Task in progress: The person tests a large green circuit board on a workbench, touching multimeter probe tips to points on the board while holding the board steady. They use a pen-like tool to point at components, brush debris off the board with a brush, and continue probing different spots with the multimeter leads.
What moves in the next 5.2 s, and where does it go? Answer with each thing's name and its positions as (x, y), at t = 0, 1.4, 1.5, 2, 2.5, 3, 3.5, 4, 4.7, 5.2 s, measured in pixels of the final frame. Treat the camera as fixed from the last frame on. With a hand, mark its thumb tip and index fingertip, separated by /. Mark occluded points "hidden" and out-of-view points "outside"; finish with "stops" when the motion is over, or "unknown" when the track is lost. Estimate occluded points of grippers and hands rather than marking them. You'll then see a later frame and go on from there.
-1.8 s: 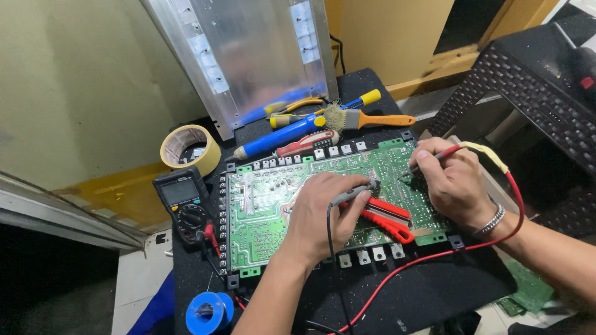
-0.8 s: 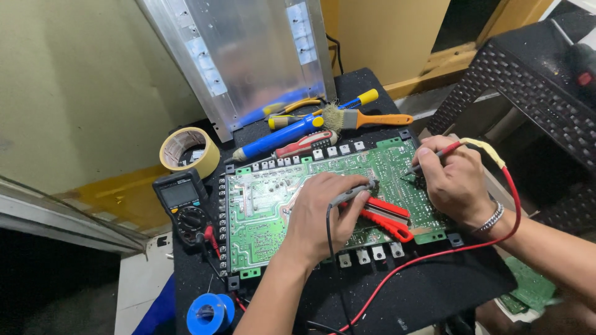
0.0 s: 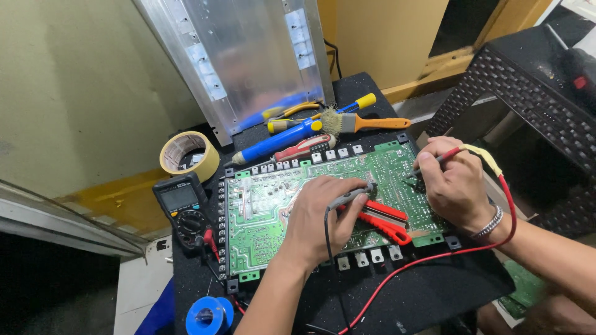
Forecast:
red multimeter probe with yellow tape: (449, 154) (431, 154) (435, 151) (437, 152) (411, 168) (402, 183) (386, 186) (395, 181) (400, 184) (407, 185)
gray multimeter probe with black lead: (349, 196) (348, 196) (348, 196) (349, 195) (349, 200) (319, 188) (317, 186) (323, 188) (332, 190) (334, 198)
left hand: (362, 198)/(362, 186) (364, 198)/(363, 188) (363, 198)/(363, 188) (362, 198)/(363, 187) (362, 202)/(361, 191) (337, 185)/(335, 168) (335, 182)/(331, 173) (340, 184)/(334, 175) (348, 189)/(343, 180) unknown
right hand: (426, 152)/(421, 167) (408, 150)/(407, 150) (410, 148)/(409, 148) (410, 148)/(406, 142) (391, 161)/(387, 147) (385, 174)/(382, 153) (367, 189)/(363, 169) (373, 183)/(369, 168) (379, 186)/(373, 169) unknown

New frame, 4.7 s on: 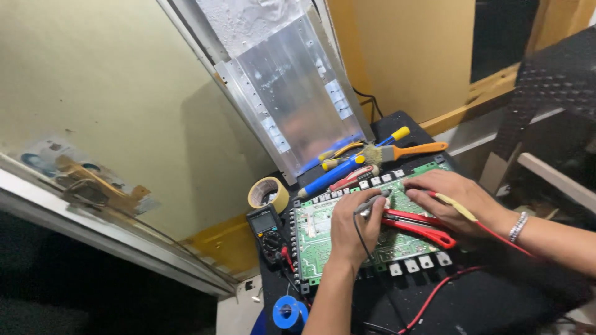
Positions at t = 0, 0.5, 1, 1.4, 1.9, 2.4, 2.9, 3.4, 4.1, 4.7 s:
red multimeter probe with yellow tape: (433, 195) (447, 197) (459, 199) (450, 195) stops
gray multimeter probe with black lead: (370, 203) (373, 210) (377, 216) (380, 211) (385, 212) (390, 215) stops

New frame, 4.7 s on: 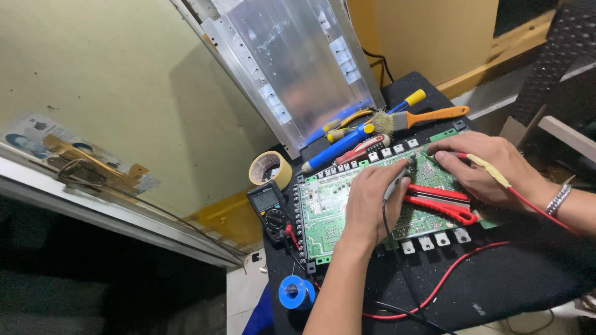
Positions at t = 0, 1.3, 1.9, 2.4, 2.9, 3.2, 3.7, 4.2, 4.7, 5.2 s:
red multimeter probe with yellow tape: (462, 155) (457, 159) (452, 163) (449, 163) (456, 159) stops
right hand: (442, 158)/(435, 146) (437, 163)/(432, 151) (431, 163)/(425, 154) (430, 164)/(423, 154) (433, 161)/(427, 150) stops

